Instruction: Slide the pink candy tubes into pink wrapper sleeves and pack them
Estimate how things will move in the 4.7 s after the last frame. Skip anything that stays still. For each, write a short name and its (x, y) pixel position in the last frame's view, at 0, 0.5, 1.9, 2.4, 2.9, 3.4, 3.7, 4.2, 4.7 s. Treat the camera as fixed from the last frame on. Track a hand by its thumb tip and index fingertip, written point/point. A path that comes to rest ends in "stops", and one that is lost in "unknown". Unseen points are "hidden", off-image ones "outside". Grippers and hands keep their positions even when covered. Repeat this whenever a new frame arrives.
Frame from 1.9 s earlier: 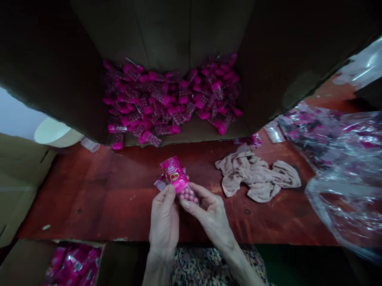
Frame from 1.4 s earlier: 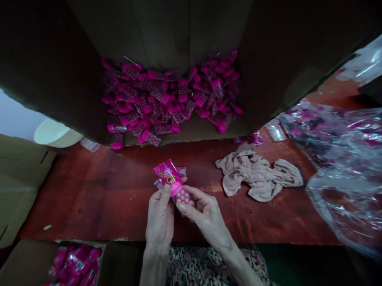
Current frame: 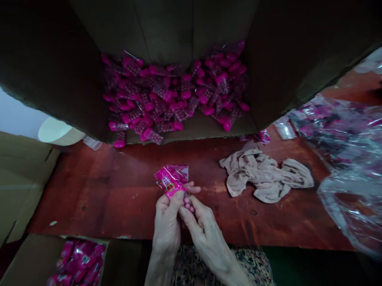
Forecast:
pink wrapper sleeve: hidden hidden hidden hidden (170, 180) (166, 178) (179, 186) (173, 198) (176, 196)
left hand: (181, 189)/(190, 186) (179, 188)/(190, 186) (71, 266)/(78, 241) (242, 191)/(248, 180) (162, 181)/(159, 184) (154, 182)/(156, 182) (171, 193)/(167, 194) (182, 198)/(182, 198) (181, 199)/(180, 193)
right hand: (182, 207)/(177, 200) (183, 204)/(177, 201) (233, 176)/(229, 177) (250, 182)/(245, 179) (235, 183)/(232, 180) (223, 188)/(219, 188) (184, 198)/(184, 192) (184, 201)/(183, 211) (190, 204)/(185, 207)

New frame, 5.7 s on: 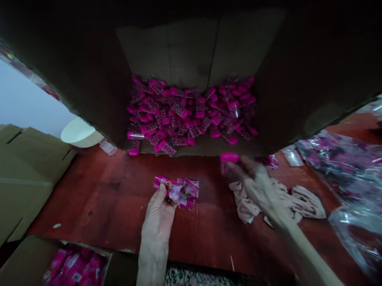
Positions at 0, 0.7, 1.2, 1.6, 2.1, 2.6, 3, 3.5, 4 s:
pink-capped candy tube: (229, 164) (199, 209) (203, 210) (207, 209) (207, 208) (205, 208) (208, 204) (205, 208) (207, 207)
pink wrapper sleeve: (168, 188) (180, 187) (188, 186) (194, 186) (194, 191) (193, 189) (199, 188) (197, 188) (195, 192)
left hand: (165, 182)/(164, 185) (179, 184)/(181, 185) (197, 192)/(191, 184) (200, 194)/(194, 184) (201, 197)/(200, 195) (198, 197)/(200, 199) (206, 200)/(205, 198) (200, 199)/(199, 199) (204, 206)/(208, 211)
right hand: (228, 161)/(225, 164) (199, 205)/(195, 207) (204, 205)/(196, 201) (209, 203)/(197, 200) (212, 205)/(209, 185) (212, 205)/(210, 188) (213, 203)/(217, 181) (205, 220)/(206, 189) (208, 217)/(207, 196)

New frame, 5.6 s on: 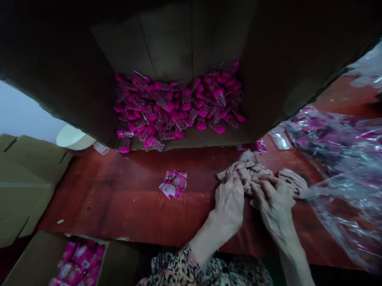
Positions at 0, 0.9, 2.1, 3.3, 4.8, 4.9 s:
pink wrapper sleeve: hidden (172, 180) (163, 184) (180, 195) (138, 180) (138, 177)
right hand: (256, 183)/(251, 182) (253, 179)/(251, 182) (246, 188)/(249, 178) (181, 206)/(184, 209) (158, 150)/(156, 140) (160, 152)/(161, 143)

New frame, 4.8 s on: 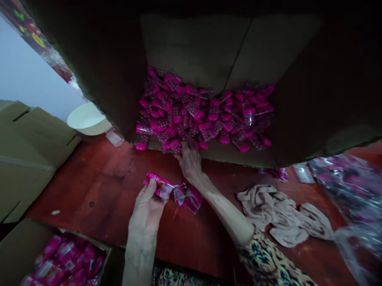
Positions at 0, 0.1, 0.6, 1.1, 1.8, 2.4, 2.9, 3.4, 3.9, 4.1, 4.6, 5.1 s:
pink-capped candy tube: (178, 147) (184, 149) (212, 196) (226, 207) (233, 211) (232, 214) (231, 221) (227, 223) (231, 230) (231, 233) (221, 217) (218, 214)
pink wrapper sleeve: (159, 185) (160, 182) (181, 179) (214, 184) (215, 184) (213, 185) (214, 192) (211, 197) (214, 203) (214, 207) (205, 193) (204, 191)
left hand: (156, 176)/(152, 179) (156, 173)/(154, 177) (176, 169)/(176, 171) (209, 179)/(210, 180) (222, 193)/(213, 186) (225, 196)/(222, 194) (226, 207)/(221, 202) (220, 207)/(220, 207) (226, 215)/(221, 210) (226, 218)/(222, 215) (212, 198)/(212, 203) (210, 196)/(209, 196)
right hand: (178, 154)/(178, 143) (181, 157)/(184, 148) (203, 202)/(207, 191) (218, 210)/(221, 198) (224, 215)/(222, 200) (221, 219)/(224, 196) (222, 225)/(226, 201) (215, 226)/(222, 200) (218, 233)/(227, 197) (219, 234)/(229, 195) (219, 223)/(212, 221) (216, 220)/(210, 219)

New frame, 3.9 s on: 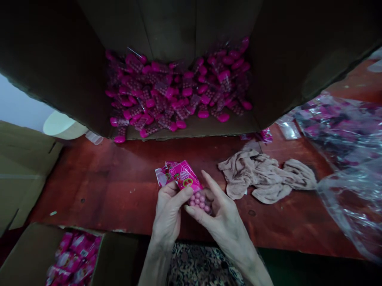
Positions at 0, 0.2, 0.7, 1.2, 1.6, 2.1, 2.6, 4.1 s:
pink-capped candy tube: (198, 199) (199, 201) (187, 189) (186, 188) (188, 189) (186, 188) (191, 184) hidden
pink wrapper sleeve: (186, 177) (186, 181) (174, 170) (175, 169) (180, 171) (176, 174) (179, 175) hidden
left hand: (192, 186)/(191, 183) (195, 189)/(194, 187) (180, 173)/(181, 178) (179, 172)/(181, 172) (183, 177)/(186, 175) (181, 175)/(188, 174) (188, 180)/(192, 177) (99, 230)/(102, 222)
right hand: (191, 204)/(201, 170) (191, 205)/(204, 168) (189, 194)/(186, 194) (187, 192)/(185, 193) (189, 194)/(186, 195) (183, 197)/(185, 190) (186, 192)/(190, 187) (235, 200)/(231, 192)

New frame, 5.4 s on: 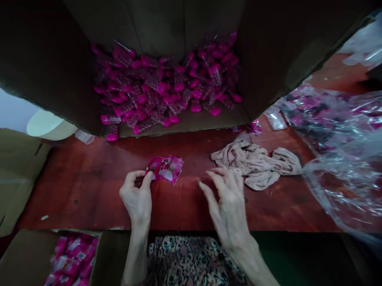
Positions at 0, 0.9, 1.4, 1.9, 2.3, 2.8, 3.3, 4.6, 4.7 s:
pink-capped candy tube: (171, 115) (171, 115) (171, 115) (171, 115) (170, 117) (175, 126) (177, 157) (187, 180) (187, 176)
pink wrapper sleeve: (155, 168) (169, 178) (168, 178) (154, 180) (139, 172) (140, 173) (141, 170) (160, 174) (162, 175)
left hand: (152, 172)/(147, 175) (172, 177)/(170, 175) (170, 182)/(169, 176) (153, 177)/(150, 175) (138, 167)/(135, 170) (141, 169)/(136, 169) (138, 167)/(135, 167) (160, 169)/(160, 166) (164, 171)/(164, 169)
right hand: (206, 181)/(203, 175) (173, 187)/(176, 192) (175, 186)/(173, 199) (176, 172)/(170, 160) (177, 133)/(169, 121) (182, 137)/(167, 133) (169, 164)/(178, 155) (177, 180)/(177, 170) (176, 179)/(175, 180)

